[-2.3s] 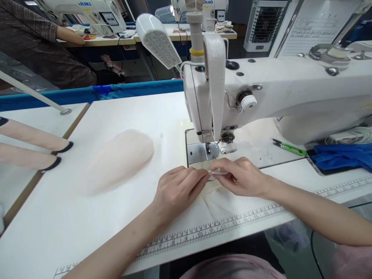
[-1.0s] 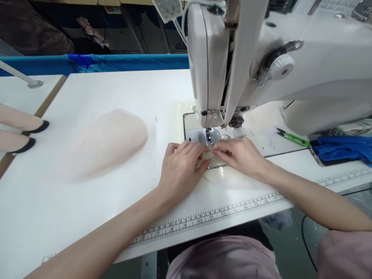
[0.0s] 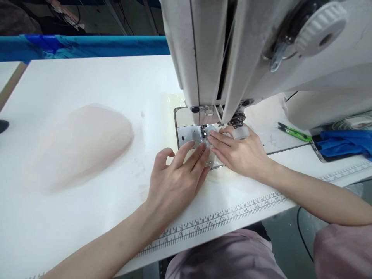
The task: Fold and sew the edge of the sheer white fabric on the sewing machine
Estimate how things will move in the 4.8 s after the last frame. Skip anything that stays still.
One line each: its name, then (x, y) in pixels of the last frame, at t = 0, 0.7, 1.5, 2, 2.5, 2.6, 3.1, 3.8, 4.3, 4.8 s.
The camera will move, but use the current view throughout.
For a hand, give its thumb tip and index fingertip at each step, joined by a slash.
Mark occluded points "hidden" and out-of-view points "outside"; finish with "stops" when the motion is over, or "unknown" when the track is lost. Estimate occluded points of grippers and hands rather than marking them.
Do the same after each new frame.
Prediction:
sheer white fabric piece: (210, 151) (210, 151) (212, 154) (213, 149) (210, 151) (209, 150) (209, 149) (207, 144) stops
left hand: (206, 163)/(213, 152) (205, 160)/(210, 147) (203, 159)/(212, 149) (206, 147)/(211, 153) (205, 160)/(214, 154) (207, 166)/(214, 153) (208, 168)/(215, 150) (204, 160)/(211, 148) (204, 161)/(210, 145) (208, 159)/(207, 143)
right hand: (214, 148)/(211, 141) (215, 145)/(210, 135) (218, 166)/(218, 155) (220, 153)/(216, 148) (220, 153)/(218, 160) (222, 154)/(219, 162) (222, 152)/(217, 159) (214, 152)/(209, 146) (214, 151)/(211, 145) (212, 147)/(213, 144)

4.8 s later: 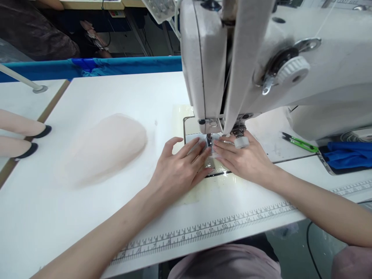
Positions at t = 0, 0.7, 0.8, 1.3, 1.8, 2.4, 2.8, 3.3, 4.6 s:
sheer white fabric piece: (211, 152) (207, 152) (209, 155) (206, 156) (210, 155) (213, 152) (212, 152) (207, 146) (206, 147)
left hand: (212, 165)/(212, 150) (199, 156)/(196, 143) (187, 149)/(186, 137) (196, 157)/(202, 145) (213, 171)/(213, 150) (218, 174)/(214, 149) (217, 172)/(215, 149) (217, 180)/(217, 161) (215, 178)/(212, 158)
right hand: (216, 154)/(217, 151) (219, 152)/(223, 148) (224, 149)/(225, 150) (229, 160)/(213, 162) (228, 156)/(216, 156) (229, 152)/(216, 145) (229, 152)/(216, 145) (228, 158)/(214, 158) (228, 154)/(215, 154)

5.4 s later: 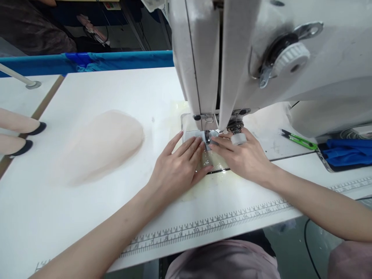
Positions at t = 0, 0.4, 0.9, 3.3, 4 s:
sheer white fabric piece: (205, 142) (202, 142) (159, 208) (104, 163) (104, 163)
left hand: (210, 166)/(209, 145) (194, 151)/(195, 140) (138, 187)/(150, 193) (222, 171)/(228, 161) (222, 167)/(227, 159)
right hand: (226, 148)/(212, 146) (227, 148)/(214, 145) (151, 187)/(161, 197) unknown

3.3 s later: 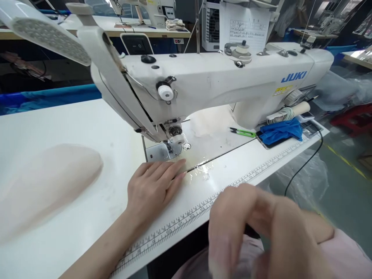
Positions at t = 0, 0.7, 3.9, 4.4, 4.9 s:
sheer white fabric piece: hidden (212, 122) (184, 150) (192, 171) (199, 192)

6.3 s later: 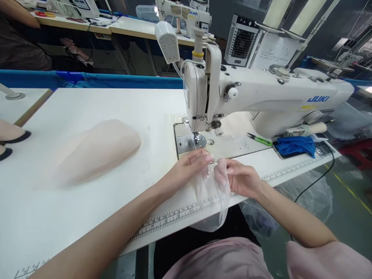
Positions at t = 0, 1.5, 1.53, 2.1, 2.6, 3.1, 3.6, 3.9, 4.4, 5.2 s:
sheer white fabric piece: (214, 192) (203, 162) (203, 162) (202, 161) (202, 158) (202, 165) (202, 161) (206, 164) (202, 159) (203, 156)
left hand: (214, 156)/(212, 164) (197, 155)/(196, 158) (197, 155)/(195, 158) (197, 154)/(197, 156) (198, 155)/(195, 152) (199, 159)/(201, 163) (195, 160)/(197, 154) (203, 170)/(203, 161) (198, 160)/(203, 152) (198, 157)/(200, 147)
right hand: (225, 171)/(226, 175) (204, 156)/(211, 159) (204, 156)/(209, 158) (204, 156)/(202, 153) (205, 153)/(202, 154) (209, 164)/(207, 170) (201, 153)/(200, 156) (200, 153)/(198, 154) (210, 149)/(201, 147) (209, 147)/(204, 147)

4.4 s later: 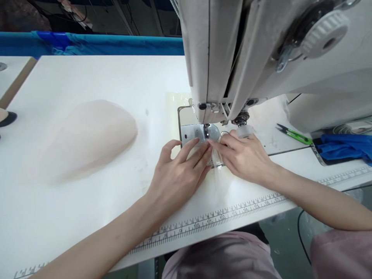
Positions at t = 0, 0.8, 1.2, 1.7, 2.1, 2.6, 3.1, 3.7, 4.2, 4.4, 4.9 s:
sheer white fabric piece: (214, 160) (215, 155) (214, 153) (215, 150) (215, 158) (212, 143) (210, 163) (212, 161) (212, 154) (210, 152) (208, 145)
left hand: (207, 163)/(216, 150) (208, 157)/(211, 144) (207, 157)/(212, 143) (207, 160)/(208, 151) (195, 172)/(204, 174) (212, 148)/(207, 151) (212, 165)/(204, 168) (205, 176)/(216, 163) (204, 162)/(213, 149) (203, 156)/(213, 143) (208, 149)/(211, 142)
right hand: (225, 148)/(213, 142) (223, 144)/(217, 141) (224, 143)/(219, 143) (229, 144)/(221, 145) (228, 159)/(229, 166) (229, 138)/(217, 136) (223, 156)/(219, 160) (224, 159)/(220, 166) (222, 147)/(216, 152) (221, 141)/(216, 147) (217, 141)/(213, 145)

